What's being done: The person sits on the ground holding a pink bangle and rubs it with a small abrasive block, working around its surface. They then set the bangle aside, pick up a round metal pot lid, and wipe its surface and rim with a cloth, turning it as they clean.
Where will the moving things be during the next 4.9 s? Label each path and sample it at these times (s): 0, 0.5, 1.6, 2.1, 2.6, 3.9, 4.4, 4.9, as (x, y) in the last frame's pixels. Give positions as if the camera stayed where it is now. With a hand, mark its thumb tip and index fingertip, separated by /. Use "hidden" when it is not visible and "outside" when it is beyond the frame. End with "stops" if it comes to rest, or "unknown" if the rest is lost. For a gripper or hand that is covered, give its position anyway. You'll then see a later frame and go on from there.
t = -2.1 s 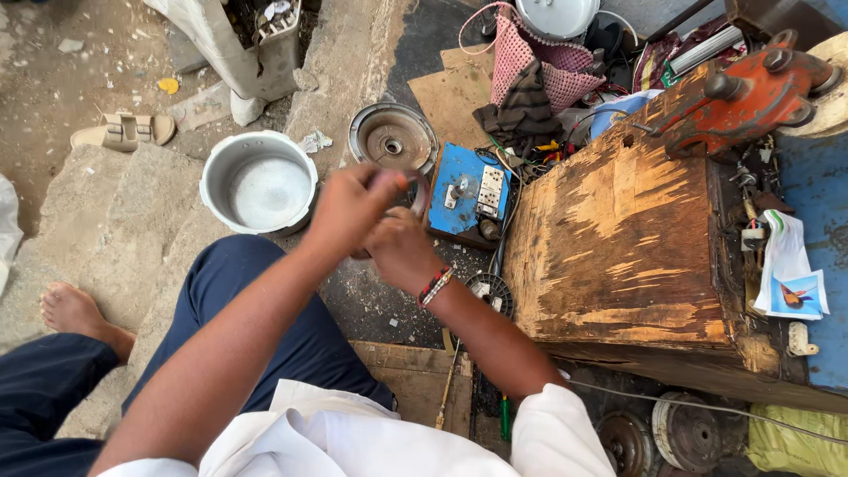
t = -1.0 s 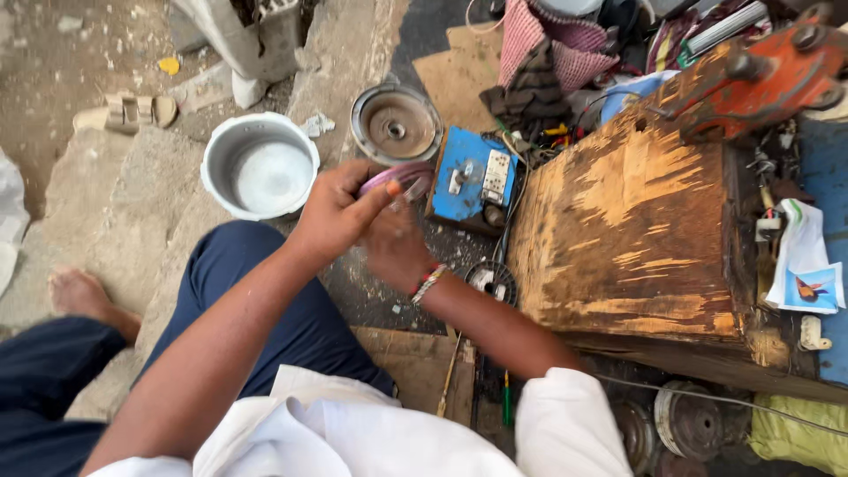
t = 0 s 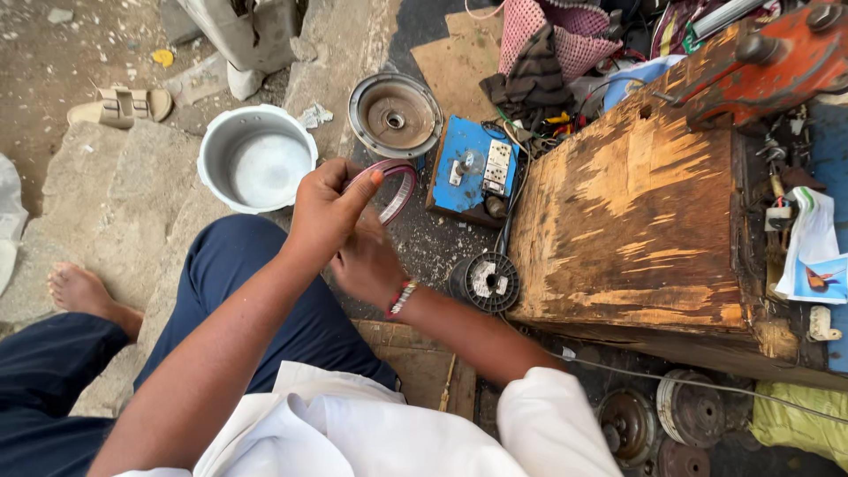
pink metal ring (bangle): (382, 193) (381, 187) (359, 228) (325, 229) (11, 209) hidden hidden (24, 261)
round metal lid with cream back: (395, 115) (395, 115) (395, 115) (395, 115) (392, 113) (401, 236) (401, 226) (371, 253)
left hand: (376, 174)/(364, 185) (360, 175)/(355, 184) (283, 265)/(322, 247) (286, 217)/(296, 223) outside unknown
right hand: (331, 242)/(330, 217) (354, 246)/(339, 213) (447, 274)/(444, 229) (392, 254)/(384, 243) (384, 160)/(388, 147) (429, 235)/(426, 229) (414, 254)/(419, 241) (380, 285)/(386, 271)

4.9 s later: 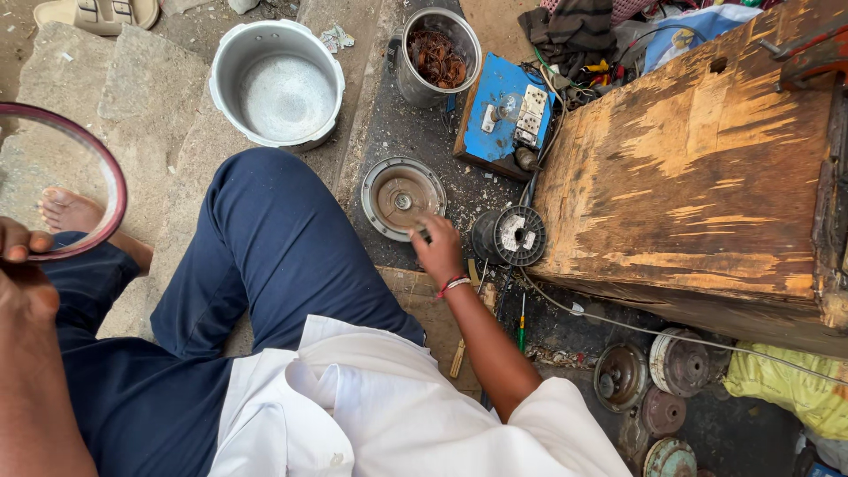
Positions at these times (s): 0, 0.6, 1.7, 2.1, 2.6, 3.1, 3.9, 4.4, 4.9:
pink metal ring (bangle): (42, 182) (356, 175) (450, 48) stops
round metal lid with cream back: (403, 199) (403, 199) (403, 199) (403, 199) (403, 199) (402, 197) (452, 151) (414, 169) (405, 174)
left hand: outside (301, 156)/(318, 164) (66, 190)/(88, 186) (72, 195)/(97, 191) (100, 189)/(114, 184) (350, 186)/(357, 177) (414, 188)/(427, 130) (393, 175)/(391, 159) (382, 179)/(385, 179)
right hand: (409, 233)/(415, 218) (391, 188)/(382, 189) (461, 51)/(462, 74) (458, 61)/(446, 84) (457, 143)/(455, 148) (425, 197)/(437, 194) (438, 219)/(437, 210) (473, 219)/(477, 207) (527, 170)/(531, 158)

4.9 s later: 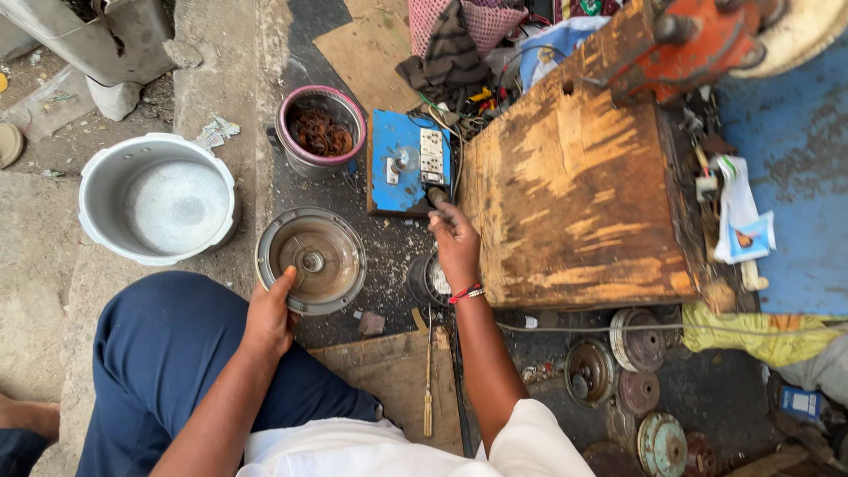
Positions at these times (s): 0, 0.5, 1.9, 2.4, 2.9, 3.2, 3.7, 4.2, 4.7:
round metal lid with cream back: (311, 260) (314, 252) (319, 252) (306, 258) (282, 267) (288, 270) (301, 277) (323, 282) (323, 279)
grey-brown striped cloth: (445, 56) (445, 56) outside (507, 67) (533, 156) (601, 236) (592, 331) (420, 315) (389, 306)
left hand: (291, 270)/(295, 267) (293, 261)/(299, 256) (298, 260)/(305, 258) (293, 259)/(299, 264) (274, 272)/(265, 252) (279, 274)/(276, 261) (289, 284)/(284, 265) (304, 287)/(307, 268) (291, 267)/(308, 259)
right hand: (434, 218)/(436, 205) (432, 110)/(442, 100) outside unknown

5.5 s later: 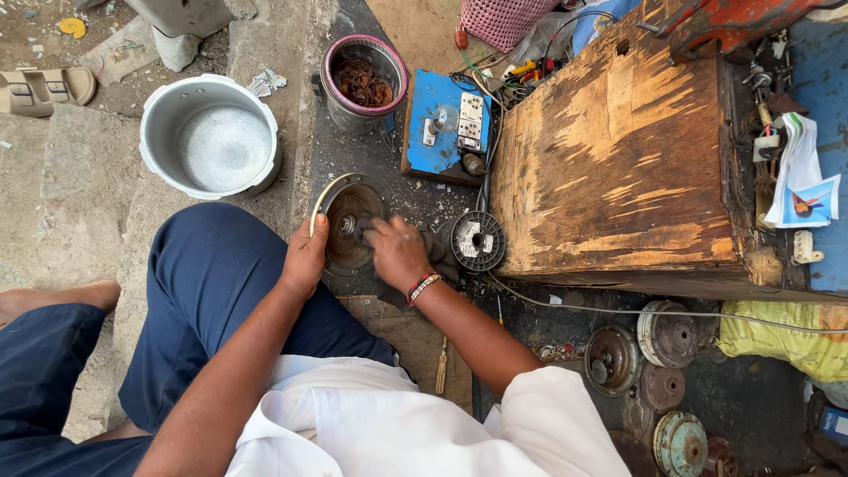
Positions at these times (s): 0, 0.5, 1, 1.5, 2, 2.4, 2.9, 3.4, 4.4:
grey-brown striped cloth: (427, 254) (367, 249) (360, 272) (356, 242) (374, 267) (362, 267) stops
right hand: (378, 245)/(366, 237) (369, 213)/(361, 188) (368, 260)/(350, 249) (359, 243)/(348, 220) (363, 239)/(345, 223) (362, 246)/(352, 227) (348, 241)/(337, 216) (365, 250)/(345, 223) (370, 232)/(355, 217)

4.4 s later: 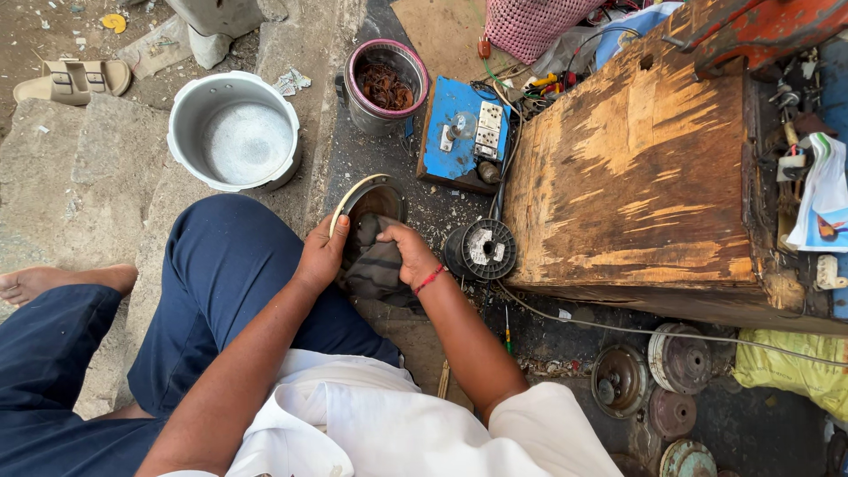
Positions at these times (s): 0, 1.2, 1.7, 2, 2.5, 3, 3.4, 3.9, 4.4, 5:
round metal lid with cream back: (367, 221) (370, 226) (365, 223) (366, 220) (367, 224) (369, 230) (368, 232) (370, 239) stops
grey-brown striped cloth: (376, 265) (398, 275) (375, 274) (370, 274) (381, 272) (365, 274) (374, 276) (386, 282) (392, 283) (382, 278)
right hand: (382, 232)/(368, 216) (367, 250)/(386, 220) (378, 262)/(372, 244) (370, 264)/(361, 244) (387, 226)/(381, 204) (367, 259)/(354, 247) (376, 238)/(366, 215) (386, 230)/(376, 205) (395, 229)/(393, 208) (361, 244)/(356, 215)

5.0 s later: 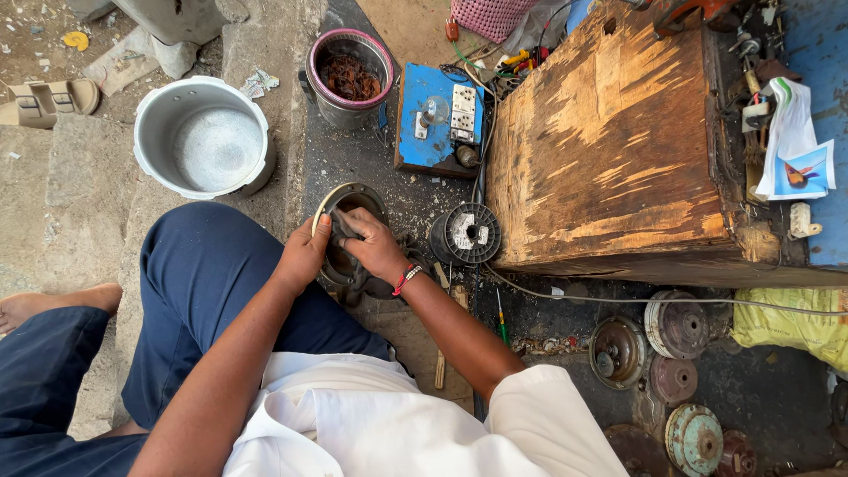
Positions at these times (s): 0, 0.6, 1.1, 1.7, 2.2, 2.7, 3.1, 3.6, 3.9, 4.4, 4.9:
round metal lid with cream back: (350, 233) (342, 221) (342, 220) (333, 214) (338, 216) (334, 215) (335, 216) (338, 220) (338, 221) (330, 219) (314, 208)
grey-brown striped cloth: (364, 272) (360, 278) (382, 269) (397, 254) (395, 251) (394, 258) (395, 258) (382, 266) (387, 263) (380, 267) (371, 271)
left hand: (329, 214)/(339, 213) (320, 217)/(319, 204) (324, 220)/(323, 202) (292, 210)/(309, 201) (305, 217)/(319, 224) (302, 213)/(314, 228) (302, 214)/(314, 228) (309, 218)/(319, 208) (311, 219)/(320, 213) (300, 217)/(308, 213) (279, 205)/(295, 204)
right hand: (339, 240)/(331, 211) (361, 270)/(343, 259) (389, 228)/(370, 214) (409, 209)/(403, 189) (402, 197)/(387, 193) (397, 224)/(395, 194) (393, 204)/(400, 195) (380, 212)/(383, 196) (377, 204)/(377, 196) (371, 214)/(369, 216) (367, 244)/(363, 229)

